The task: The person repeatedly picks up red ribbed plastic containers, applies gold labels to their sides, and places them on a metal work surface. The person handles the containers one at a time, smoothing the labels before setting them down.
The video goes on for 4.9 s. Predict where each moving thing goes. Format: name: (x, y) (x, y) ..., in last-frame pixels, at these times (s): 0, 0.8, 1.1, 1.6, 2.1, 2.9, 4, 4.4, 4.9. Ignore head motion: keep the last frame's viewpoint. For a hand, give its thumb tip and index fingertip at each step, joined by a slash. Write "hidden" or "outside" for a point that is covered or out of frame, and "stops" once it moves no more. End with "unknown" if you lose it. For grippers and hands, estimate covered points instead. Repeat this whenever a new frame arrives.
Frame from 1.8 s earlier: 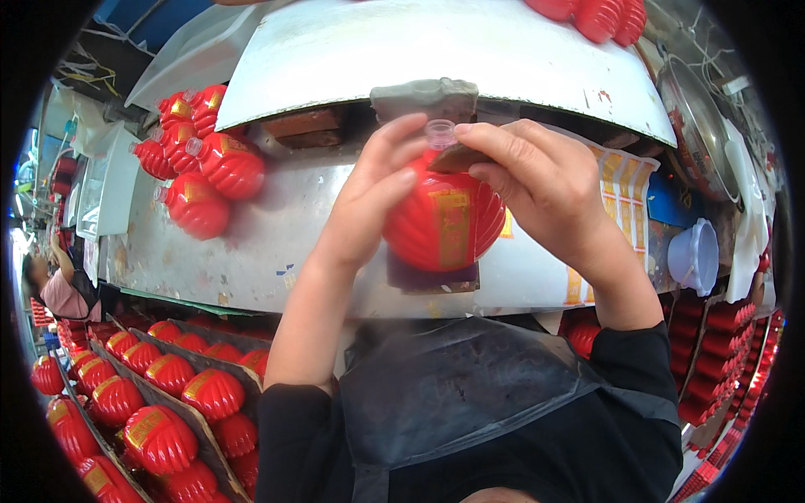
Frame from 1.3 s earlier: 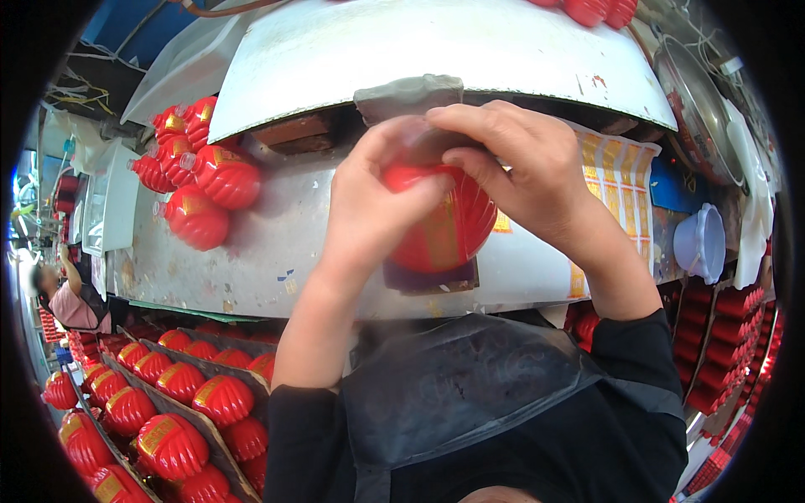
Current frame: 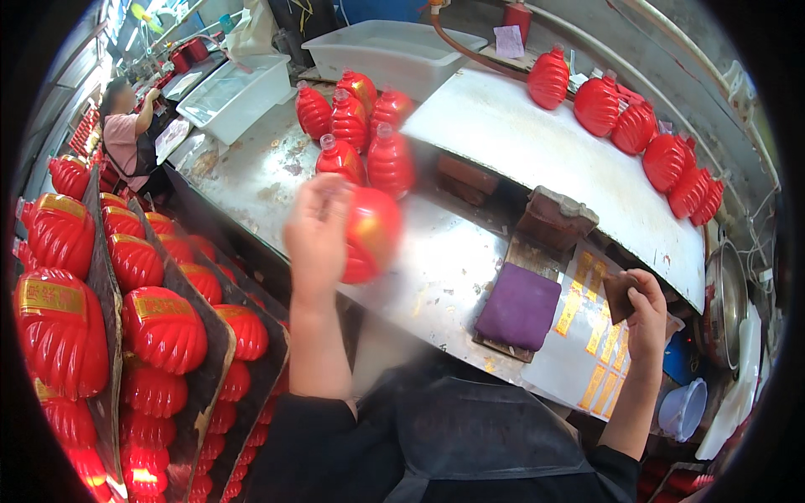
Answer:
red ribbed bottle: (365, 233) (296, 162) stops
red ribbed bottle: (596, 106) (596, 106) (593, 107) (621, 147) (753, 298) (725, 310) (547, 286) (535, 265) (535, 263)
dark brown scraper: (619, 297) (645, 156) (602, 110) (660, 174) (750, 344) (716, 334) (596, 340) (597, 336) (597, 332)
gold label: (569, 313) (569, 313) (569, 313) (569, 313) (569, 313) (569, 313) (569, 313) (553, 345) (547, 379)
left hand: (341, 189)/(339, 177) (269, 150)/(253, 140) (301, 161)/(296, 143) (417, 189)/(425, 175) (463, 235)/(470, 226) (471, 270)/(478, 260) (554, 302)/(571, 246) (544, 249)/(530, 212) (533, 242)/(525, 219)
right hand: (631, 291)/(627, 270) (639, 119)/(651, 108) (594, 78)/(607, 74) (654, 136)/(654, 145) (764, 319)/(758, 321) (730, 324)/(730, 328) (590, 278)/(589, 273) (541, 386)/(548, 366) (541, 403)/(544, 393)

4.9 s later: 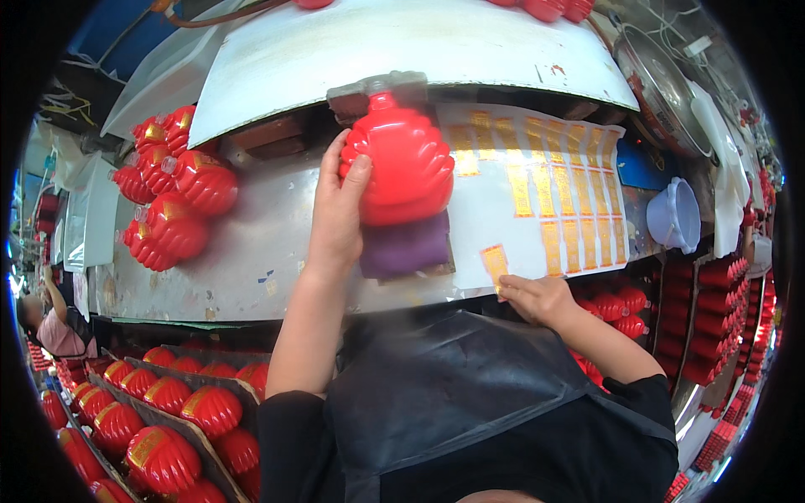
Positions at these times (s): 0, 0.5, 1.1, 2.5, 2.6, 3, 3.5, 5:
dark brown scraper: (499, 212) (490, 211) hidden (468, 244) (468, 243) (478, 240) (474, 242) (418, 209)
gold label: (497, 267) (410, 119) (401, 164) stops
left hand: (365, 154)/(352, 132) (382, 165)/(348, 131) (396, 152)/(364, 114) (397, 198)/(346, 137) unknown
right hand: (507, 294)/(503, 283) (454, 151)/(441, 142) (428, 229)/(416, 197) (417, 193)/(428, 116) (417, 193)/(429, 115) (429, 175)/(427, 116) (425, 191)/(431, 115) (444, 215)/(437, 209)

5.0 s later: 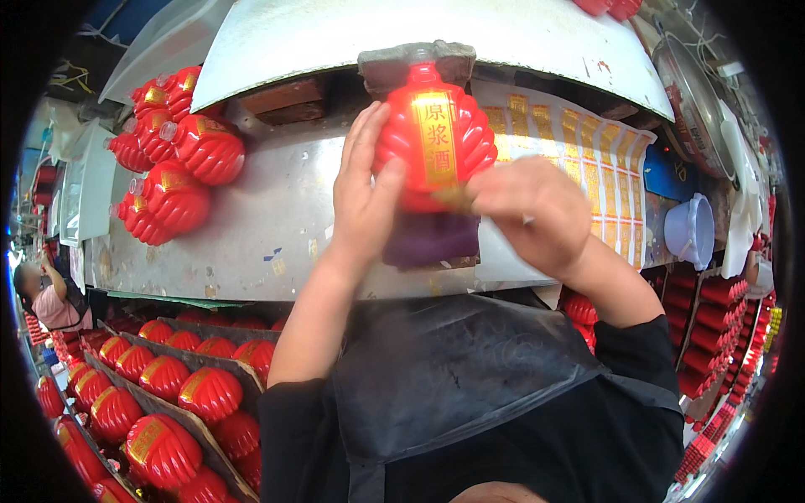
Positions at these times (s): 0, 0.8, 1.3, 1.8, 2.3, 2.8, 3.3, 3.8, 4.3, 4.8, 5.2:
red ribbed bottle: (434, 146) (432, 151) (433, 152) (437, 159) (441, 170) (415, 154) (422, 159) (422, 157) (427, 155) (417, 152) (411, 174)
dark brown scraper: (455, 197) (425, 98) (460, 84) (455, 94) (434, 103) (432, 242) (446, 133) (463, 120) (471, 112) (409, 151) (470, 162)
gold label: (436, 140) (443, 152) (436, 150) (438, 169) (447, 189) (415, 151) (430, 161) (444, 161) (445, 153) (418, 133) (437, 183)
left hand: (399, 161)/(382, 109) (399, 164)/(379, 112) (412, 152)/(384, 106) (442, 145)/(396, 73) (455, 154)/(419, 83) (379, 88)/(370, 81) (366, 89)/(369, 76) (381, 101)/(375, 84) (373, 101)/(366, 85) (358, 104)/(354, 90) (386, 143)/(364, 111)
right hand: (482, 206)/(479, 201) (430, 80)/(412, 59) (465, 83)/(459, 58) (457, 83)/(443, 57) (453, 100)/(433, 68) (465, 244)/(458, 239) (457, 138)/(454, 109) (468, 126)/(459, 90) (474, 112)/(472, 78) (442, 173)/(424, 156) (479, 136)/(473, 103)

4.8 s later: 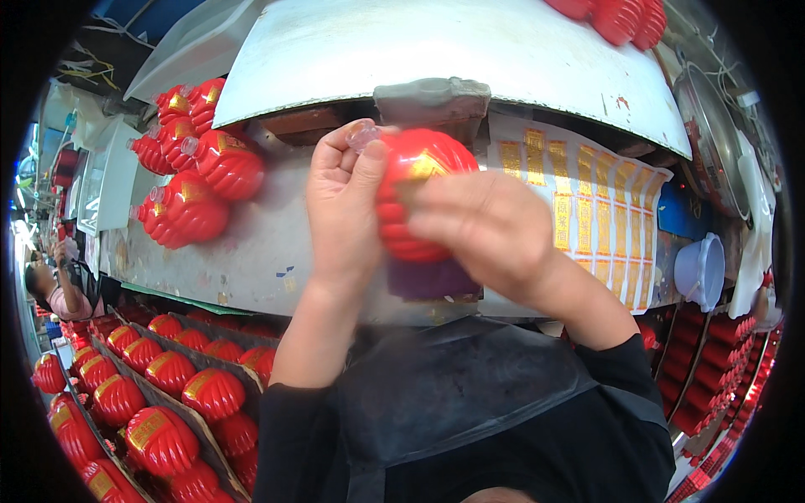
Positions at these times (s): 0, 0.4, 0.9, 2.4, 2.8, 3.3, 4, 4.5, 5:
red ribbed bottle: (425, 192) (416, 216) (345, 282) (140, 228) (139, 215) stops
red ribbed bottle: hidden outside outside outside outside (747, 112) (727, 141) (723, 140) (715, 127)
dark brown scraper: (415, 195) (474, 209) (405, 245) outside outside (760, 179) (713, 166) (718, 162) (733, 180)
gold label: (428, 172) (440, 227) (362, 285) hidden hidden hidden hidden hidden hidden
left hand: (371, 141)/(368, 125) (393, 185)/(375, 151) (298, 246)/(292, 224) (141, 252)/(140, 253) (140, 232)/(140, 235) (131, 229)/(130, 225) (180, 177)/(181, 160) (239, 191)/(238, 169) (436, 238)/(455, 191)
right hand: (446, 217)/(427, 202) (484, 183)/(481, 151) (405, 248)/(394, 223) outside outside unknown

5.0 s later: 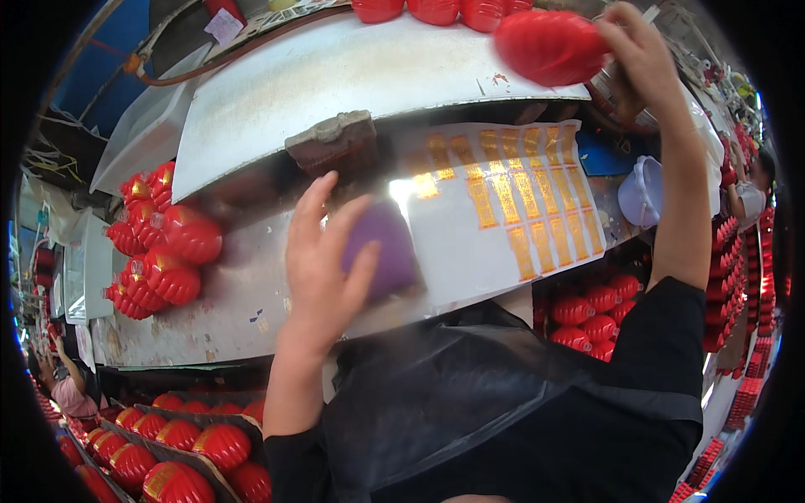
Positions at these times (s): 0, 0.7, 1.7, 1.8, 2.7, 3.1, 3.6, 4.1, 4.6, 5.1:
red ribbed bottle: (550, 48) (359, 204) stops
dark brown scraper: (625, 91) hidden (509, 225) (459, 226) (413, 233) (433, 230) (431, 252) stops
gold label: (482, 201) (434, 207) (436, 173) (371, 143) (344, 196) stops
left hand: (361, 244)/(359, 200) (349, 204)/(313, 168) (351, 210)/(309, 170) (343, 202)/(305, 165) (361, 206)/(337, 160) (347, 208)/(320, 157) (355, 226)/(318, 173) (337, 221)/(316, 173) (353, 227)/(319, 173) (359, 228)/(321, 172)
right hand: (598, 24)/(601, 25) (461, 255)/(449, 235) (450, 169)/(444, 177) (415, 169)/(402, 162) (371, 189)/(352, 156) (379, 195)/(362, 145) (379, 219)/(371, 147) stops

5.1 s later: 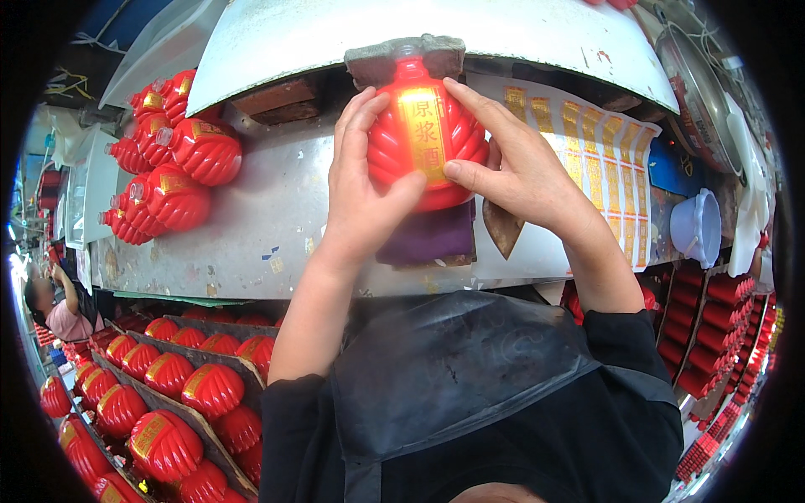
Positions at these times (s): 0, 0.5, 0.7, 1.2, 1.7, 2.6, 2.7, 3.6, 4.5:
red ribbed bottle: (423, 142) (425, 143) (425, 142) (422, 141) (414, 140) (425, 146) (425, 147) (427, 166) (420, 159)
dark brown scraper: (502, 224) (509, 108) (440, 124) (438, 205) (435, 161) (444, 56) (435, 78) (478, 101) (448, 111)
gold label: (424, 135) (423, 136) (422, 148) (423, 137) (420, 122) (424, 141) (425, 146) (424, 179) (432, 169)
left hand: (418, 175)/(384, 97) (416, 176)/(382, 98) (418, 177)/(382, 98) (389, 166)/(374, 102) (382, 162)/(368, 97) (424, 132)/(380, 63) (427, 129)/(384, 59) (419, 111)/(403, 75) (371, 98)/(365, 84)
right hand: (449, 168)/(451, 78) (501, 61)/(469, 66) (444, 121)/(426, 92) (471, 219)/(463, 210) (447, 168)/(439, 145) (440, 54)/(427, 29) (436, 63)/(423, 38) (469, 117)/(459, 95) (455, 110)/(450, 79)

